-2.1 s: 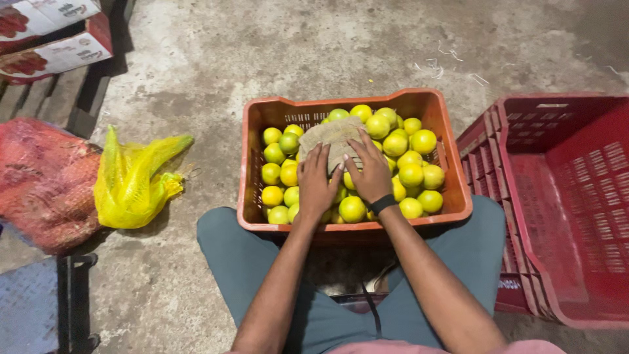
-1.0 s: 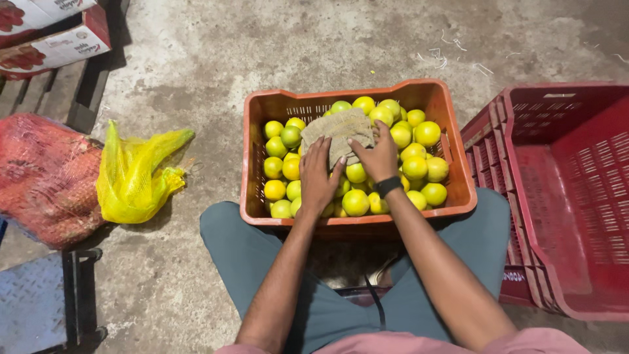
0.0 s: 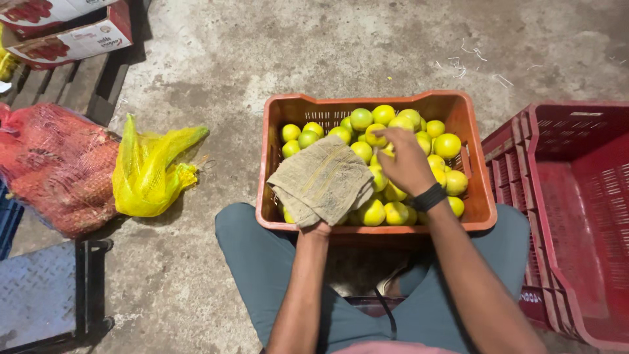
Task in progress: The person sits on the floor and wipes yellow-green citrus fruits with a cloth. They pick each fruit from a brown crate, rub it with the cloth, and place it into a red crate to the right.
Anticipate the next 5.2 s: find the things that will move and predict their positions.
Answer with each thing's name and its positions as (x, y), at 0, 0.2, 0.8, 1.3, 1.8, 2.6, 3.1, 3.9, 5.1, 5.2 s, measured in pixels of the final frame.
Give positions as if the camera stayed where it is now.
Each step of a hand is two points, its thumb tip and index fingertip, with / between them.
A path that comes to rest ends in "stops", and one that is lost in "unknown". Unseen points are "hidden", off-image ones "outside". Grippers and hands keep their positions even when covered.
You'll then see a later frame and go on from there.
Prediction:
beige cloth: (320, 180) (319, 180) (337, 170) (335, 170) (337, 179) (325, 173) stops
yellow-green citrus fruit: (377, 178) (376, 183) (364, 153) (351, 173) (355, 159) (336, 177) (341, 172) (345, 161) (344, 166) (344, 159)
left hand: (289, 182)/(316, 163) (297, 177)/(318, 161) (327, 162)/(350, 149) (330, 167)/(352, 156) (332, 173)/(354, 163) (317, 176)/(336, 164) (319, 175)/(339, 165) (316, 172)/(338, 160) stops
right hand: (378, 152)/(377, 134) (375, 197)/(367, 166) (362, 171)/(366, 136) (352, 177)/(358, 162) (351, 175)/(357, 143) (338, 177)/(341, 165) (341, 183)/(347, 160) (356, 156)/(353, 136) (347, 155)/(349, 154) (349, 149)/(348, 136)

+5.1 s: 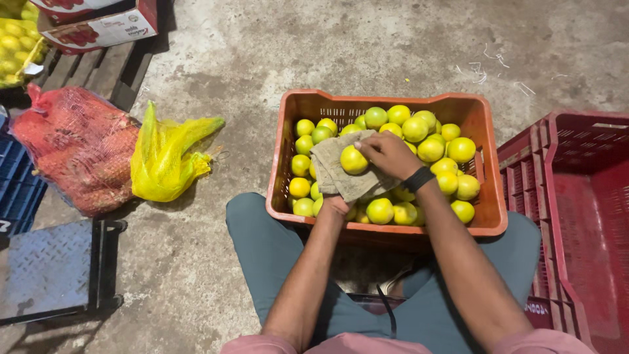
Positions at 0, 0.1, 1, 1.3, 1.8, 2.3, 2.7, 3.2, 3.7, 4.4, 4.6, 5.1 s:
right hand: (357, 150)/(359, 149) (360, 144)/(359, 131) (354, 167)/(361, 137) (357, 153)/(357, 142) (349, 176)/(345, 153) (351, 171)/(354, 150) (351, 171)/(354, 138) (357, 174)/(364, 144) (353, 178)/(357, 141) (355, 183)/(351, 154) (354, 168)/(362, 135) (349, 175)/(361, 138)

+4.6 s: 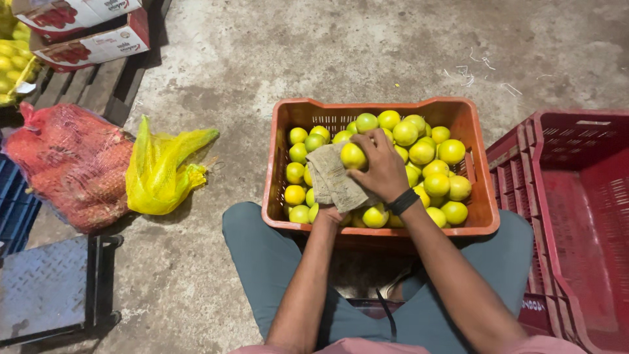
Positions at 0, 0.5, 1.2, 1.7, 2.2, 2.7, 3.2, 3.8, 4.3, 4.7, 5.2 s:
yellow-green citrus fruit: (354, 155) (350, 161) (345, 171) (341, 169) (348, 173) (346, 176) (344, 180) (360, 187) (341, 173) (349, 175) (350, 164)
left hand: (325, 175)/(345, 167) (323, 170)/(346, 161) (325, 166)/(348, 159) (321, 169)/(343, 161) (329, 170)/(347, 162) (341, 180)/(349, 170) (328, 171)/(354, 165) (330, 176)/(346, 165) (321, 176)/(341, 167) (326, 172)/(347, 161) (325, 179)/(345, 169)
right hand: (348, 173)/(355, 141) (344, 181)/(353, 144) (343, 186)/(349, 155) (345, 189)/(346, 156) (345, 189)/(345, 161) (341, 191)/(344, 162) (340, 194)/(343, 166) (355, 200)/(362, 169) (348, 191)/(339, 161) (354, 187)/(350, 159) (348, 183)/(354, 150)

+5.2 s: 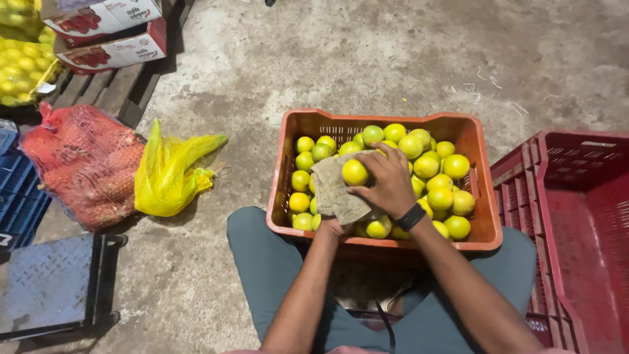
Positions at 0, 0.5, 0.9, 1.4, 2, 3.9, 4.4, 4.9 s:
yellow-green citrus fruit: (355, 172) (366, 184) (356, 187) (361, 205) (346, 184) hidden hidden hidden
left hand: (330, 186)/(349, 177) (329, 186)/(348, 177) (345, 185)/(357, 176) (356, 194)/(359, 175) (328, 180)/(351, 172) (317, 186)/(339, 171) (316, 188)/(337, 175) (338, 193)/(352, 183)
right hand: (352, 190)/(359, 159) (368, 199)/(359, 170) (351, 204)/(358, 184) (358, 218)/(353, 192) (344, 199)/(345, 170) unknown

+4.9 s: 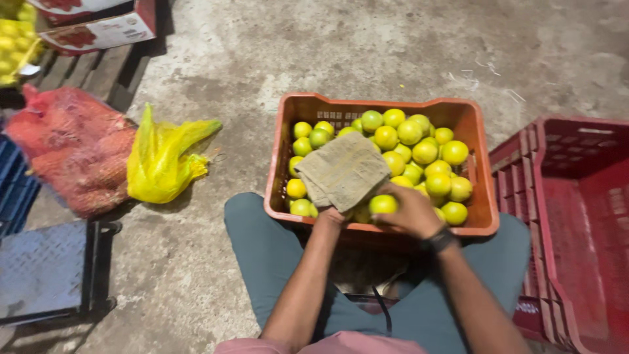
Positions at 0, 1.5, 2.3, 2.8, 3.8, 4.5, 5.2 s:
yellow-green citrus fruit: (383, 206) (360, 163) (366, 164) (365, 170) (350, 177) (366, 161) (357, 161)
left hand: (334, 180)/(348, 169) (327, 168)/(348, 160) (329, 168)/(347, 159) (327, 168)/(347, 158) (323, 164)/(347, 156) (330, 161)/(349, 153) (328, 159)/(349, 152)
right hand: (374, 214)/(380, 188) (361, 173)/(366, 151) (363, 177)/(367, 151) (366, 187)/(360, 154) (356, 172)/(360, 155) (356, 167)/(372, 145) (352, 178)/(354, 148)

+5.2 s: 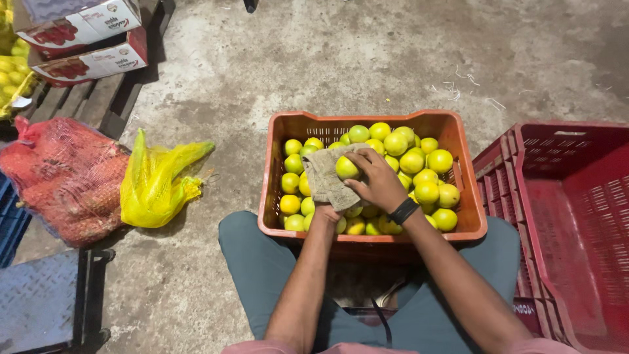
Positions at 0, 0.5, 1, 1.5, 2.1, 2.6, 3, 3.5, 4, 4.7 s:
right hand: (344, 185)/(346, 157) (346, 177)/(353, 150) (349, 170)/(355, 148) (349, 179)/(348, 148) (347, 190)/(337, 160) (350, 161)/(347, 149) (346, 177)/(347, 156) (348, 174)/(357, 151) (350, 174)/(353, 151) (346, 173)/(348, 155)

